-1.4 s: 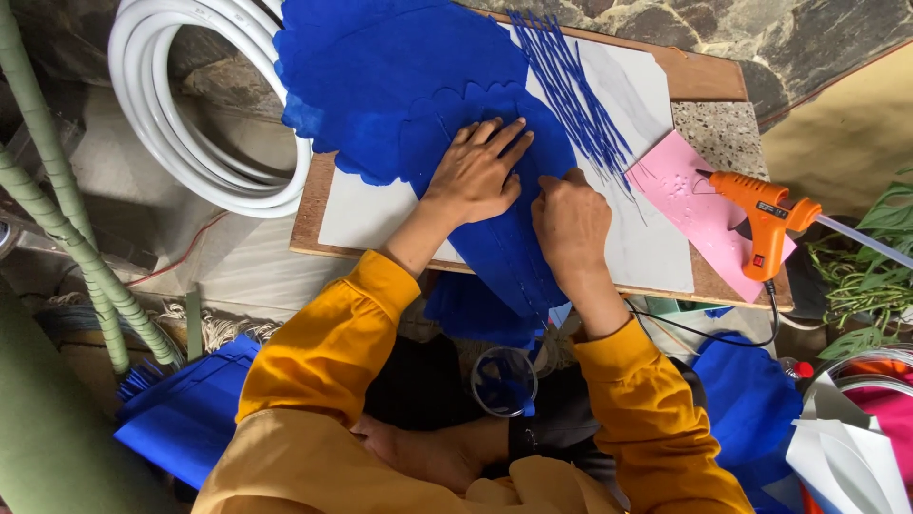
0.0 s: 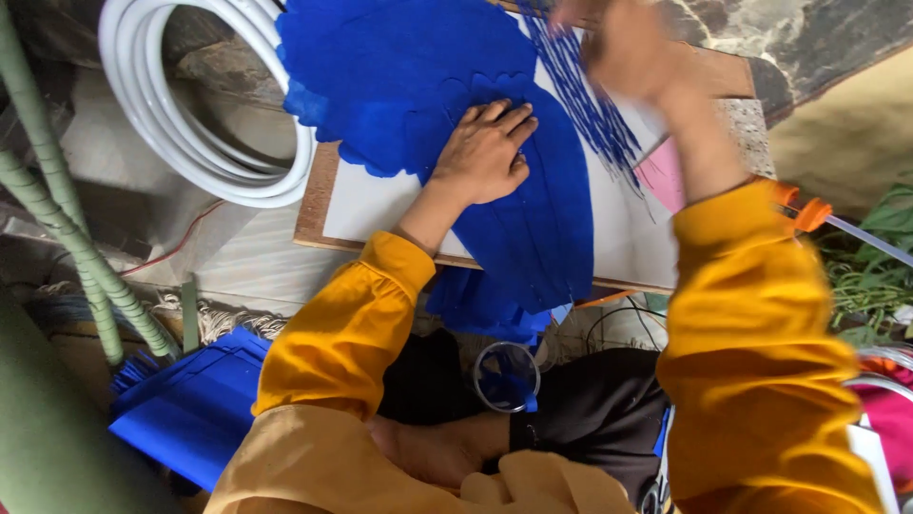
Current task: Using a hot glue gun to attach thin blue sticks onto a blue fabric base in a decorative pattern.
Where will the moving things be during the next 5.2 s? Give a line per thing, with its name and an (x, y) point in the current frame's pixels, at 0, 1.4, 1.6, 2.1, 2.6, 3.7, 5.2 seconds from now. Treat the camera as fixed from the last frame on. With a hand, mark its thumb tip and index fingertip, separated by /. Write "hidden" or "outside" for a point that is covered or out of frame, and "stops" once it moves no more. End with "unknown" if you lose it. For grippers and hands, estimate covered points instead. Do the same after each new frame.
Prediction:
right hand: (603, 49)/(559, 34) (561, 107)/(526, 88) (548, 103)/(525, 90) (558, 110)/(527, 90) (555, 119)/(524, 94) (566, 106)/(532, 88) (552, 110)/(526, 91)

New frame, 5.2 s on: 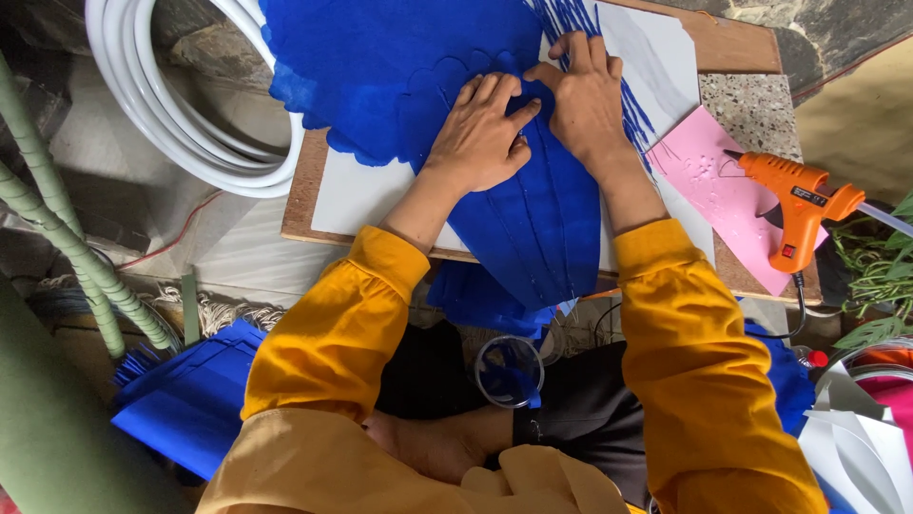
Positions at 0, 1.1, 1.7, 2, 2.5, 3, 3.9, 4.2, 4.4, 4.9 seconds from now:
thin blue stick: (556, 200) (549, 199) (548, 198) (550, 193) (549, 192) (542, 193) (598, 214) (598, 214) (578, 203) (579, 203)
blue scalloped fabric petal: (522, 183) (522, 183) (522, 183) (522, 183) (522, 183) (522, 183) (522, 183) (522, 183) (504, 176) (512, 162)
left hand: (525, 141)/(538, 104) (523, 141)/(537, 104) (522, 140)/(537, 105) (522, 140)/(538, 104) (522, 141)/(536, 105) (521, 142)/(529, 107) (536, 202)/(548, 182) (572, 283)/(617, 269) (563, 302)/(569, 314) (563, 268)/(578, 259)
right hand: (557, 92)/(529, 71) (578, 90)/(570, 17) (544, 83)/(585, 5) (547, 86)/(565, 9) (757, 14)/outside (787, 252)/(779, 240) (806, 252)/(852, 236) (789, 252)/(834, 221) (782, 245)/(809, 227) (769, 213)/(787, 221)

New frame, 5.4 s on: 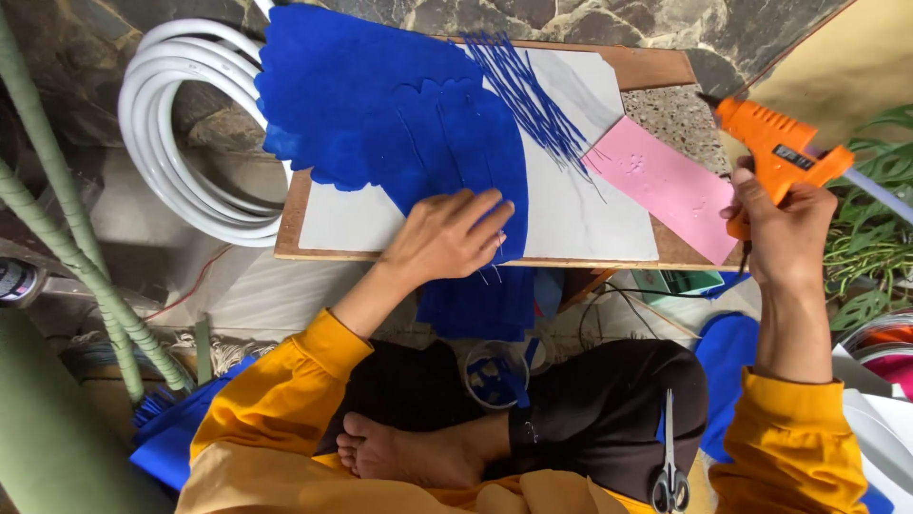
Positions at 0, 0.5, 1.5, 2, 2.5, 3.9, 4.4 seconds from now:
orange hot glue gun: (782, 154) (547, 78) (507, 82) (505, 83) (508, 88) (506, 86) (510, 97)
thin blue stick: (488, 168) (473, 154) (455, 157) stops
left hand: (502, 230)/(508, 206) (484, 224)/(489, 195) (478, 224)/(477, 191) stops
right hand: (738, 167)/(738, 167) (527, 105)/(529, 108) (494, 102)/(507, 110) (494, 104)/(514, 107) (498, 110)/(522, 112) (497, 108)/(521, 113) (500, 118)/(526, 126)

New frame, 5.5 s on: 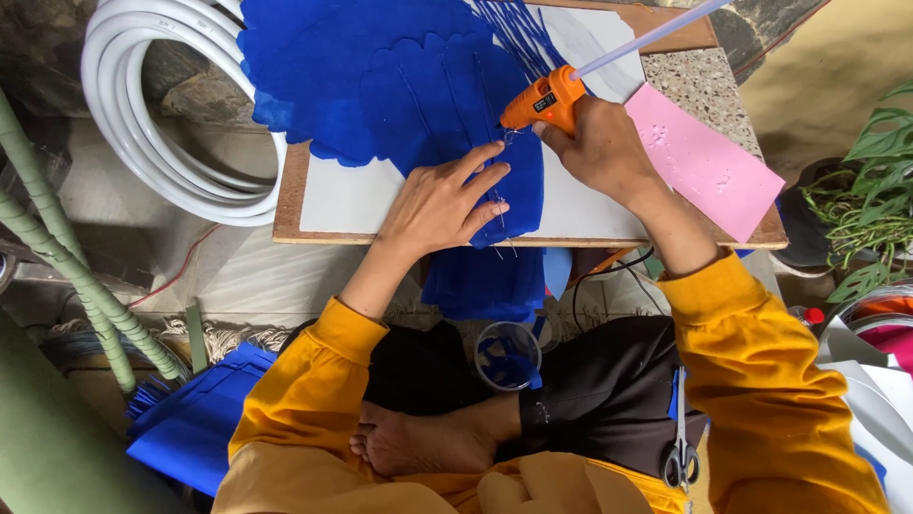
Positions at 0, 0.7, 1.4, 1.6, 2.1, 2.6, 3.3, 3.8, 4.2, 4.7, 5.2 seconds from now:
orange hot glue gun: (549, 101) (558, 130) (571, 162) (574, 172) (584, 199) (590, 215) (594, 221) (600, 233) (826, 145) (741, 147) (738, 147)
right hand: (539, 127)/(574, 141) (560, 157)/(577, 163) (571, 185)/(591, 190) (576, 193)/(595, 199) (582, 218)/(604, 228) (586, 233)/(613, 249) (592, 241)/(613, 244) (596, 258)/(620, 269) (795, 162)/(771, 170) (722, 168)/(743, 175) (533, 227)/(516, 214)

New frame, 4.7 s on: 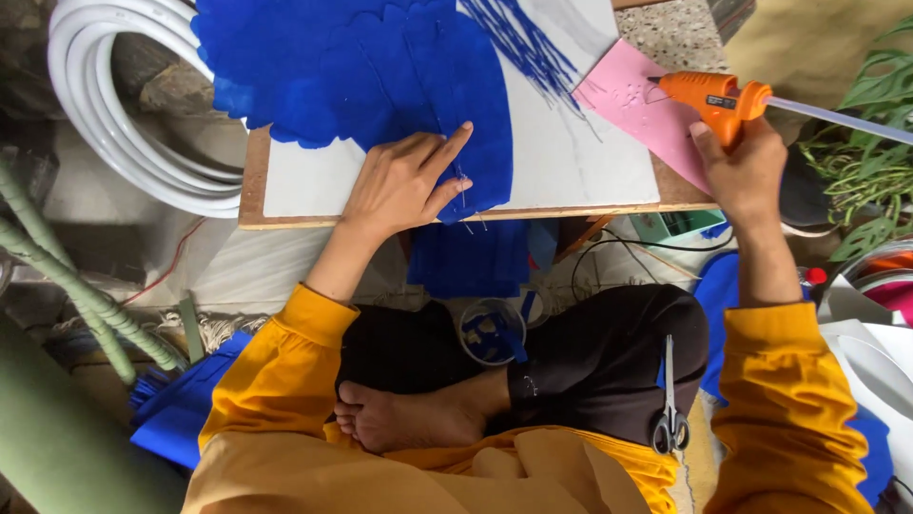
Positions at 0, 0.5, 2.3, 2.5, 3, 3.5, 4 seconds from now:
thin blue stick: (456, 107) (455, 113) (454, 119) (453, 119) (439, 94) (440, 104) (448, 104)
blue scalloped fabric petal: (429, 103) (424, 109) (395, 104) stops
left hand: (469, 179)/(468, 127) (470, 181)/(448, 142) (467, 95)/(444, 8) (469, 104)/(444, 6) (443, 155)/(470, 137) (444, 173)/(470, 160) (447, 169)/(469, 151)
right hand: (700, 127)/(722, 133) (489, 202)/(467, 190) (471, 196)/(470, 198) (472, 198)/(471, 199) (474, 202)/(474, 200) (477, 207)/(479, 208) (478, 206)/(477, 210)

